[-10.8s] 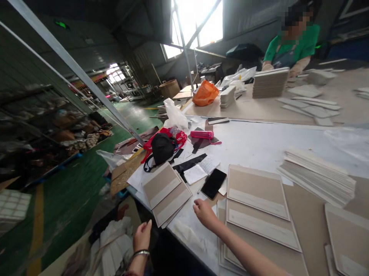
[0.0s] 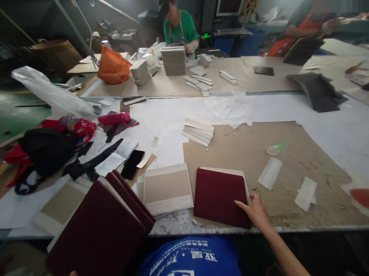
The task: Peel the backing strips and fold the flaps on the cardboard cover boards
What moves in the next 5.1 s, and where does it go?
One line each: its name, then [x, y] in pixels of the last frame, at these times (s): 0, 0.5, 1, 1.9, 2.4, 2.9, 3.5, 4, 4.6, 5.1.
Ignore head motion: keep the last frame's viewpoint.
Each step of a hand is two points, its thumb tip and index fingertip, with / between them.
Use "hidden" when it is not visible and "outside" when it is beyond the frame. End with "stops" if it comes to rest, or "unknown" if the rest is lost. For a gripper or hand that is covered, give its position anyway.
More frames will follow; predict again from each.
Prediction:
stack of maroon cover boards: hidden hidden [165, 218] [241, 180] [235, 179] stops
beige-backed maroon cover board: [167, 189] [167, 189] [167, 189] [167, 189] [167, 189] [155, 192] [154, 194] [193, 183] [165, 185] [160, 186]

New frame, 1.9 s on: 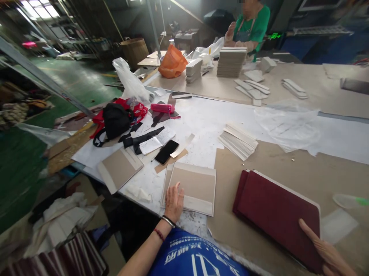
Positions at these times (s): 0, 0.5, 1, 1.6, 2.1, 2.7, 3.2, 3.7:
stack of maroon cover boards: [278, 216] [272, 212] stops
beige-backed maroon cover board: [193, 188] [193, 188] [190, 188] [190, 189] [238, 198] [211, 187] [206, 185] [224, 188]
beige-backed maroon cover board: hidden hidden hidden hidden [186, 188] [191, 188] [194, 190] hidden
left hand: [181, 190]/[180, 183] [170, 189]/[168, 182] [170, 190]/[170, 182] [181, 206]/[177, 186] [174, 197]/[169, 186] [171, 188]/[170, 186] [184, 187]/[185, 193] unknown
right hand: [297, 222]/[295, 224] [220, 205]/[220, 202] [207, 198]/[212, 202] [199, 198]/[202, 201] [247, 202]/[255, 211] [211, 197]/[213, 201] [203, 200]/[207, 203] [225, 212]/[227, 201]

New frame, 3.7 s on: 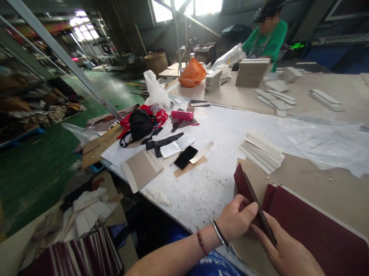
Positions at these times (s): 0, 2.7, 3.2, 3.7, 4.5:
stack of maroon cover boards: [314, 234] [298, 236] [280, 235] [287, 234] [287, 242]
right hand: [256, 227]/[256, 215] outside/[343, 262] outside/[348, 270] outside/[362, 271] outside/[351, 272]

